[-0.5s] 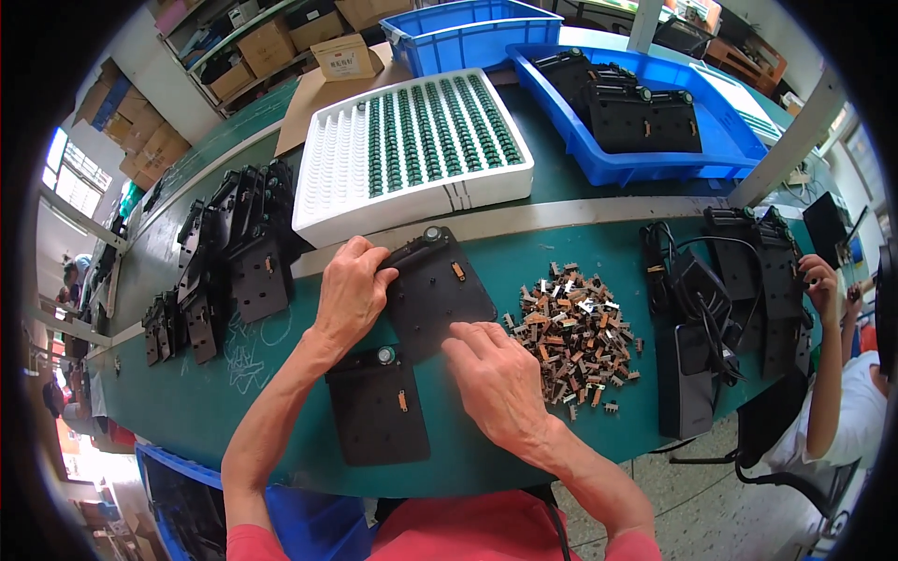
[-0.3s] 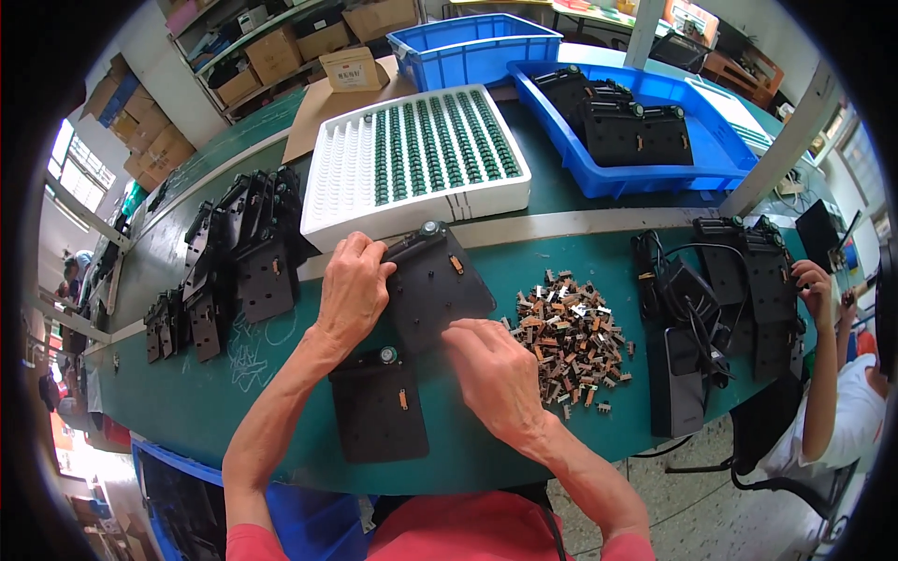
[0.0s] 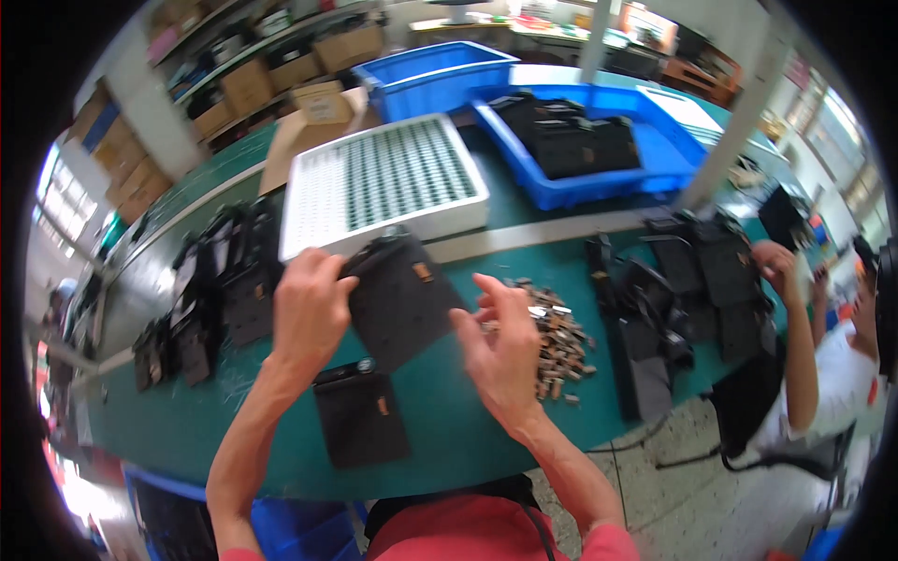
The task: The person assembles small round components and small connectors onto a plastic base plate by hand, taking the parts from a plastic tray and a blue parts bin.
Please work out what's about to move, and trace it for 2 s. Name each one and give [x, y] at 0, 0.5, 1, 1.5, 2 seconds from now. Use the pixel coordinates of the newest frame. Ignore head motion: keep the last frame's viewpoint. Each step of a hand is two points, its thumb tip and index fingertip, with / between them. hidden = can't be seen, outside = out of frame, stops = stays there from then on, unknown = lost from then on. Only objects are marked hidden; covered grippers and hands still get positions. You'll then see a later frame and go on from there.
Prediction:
black plastic base plate with round component and connector: [401, 299] [492, 372] [711, 351] [767, 325] [768, 328]
left hand: [347, 282]/[340, 269] [414, 339]/[384, 294] [414, 416]/[381, 352] [393, 412]/[372, 358] [415, 424]/[389, 370]
right hand: [458, 313]/[472, 283] [563, 387]/[553, 357] [752, 387]/[750, 367] [782, 360]/[784, 352] [778, 361]/[778, 358]

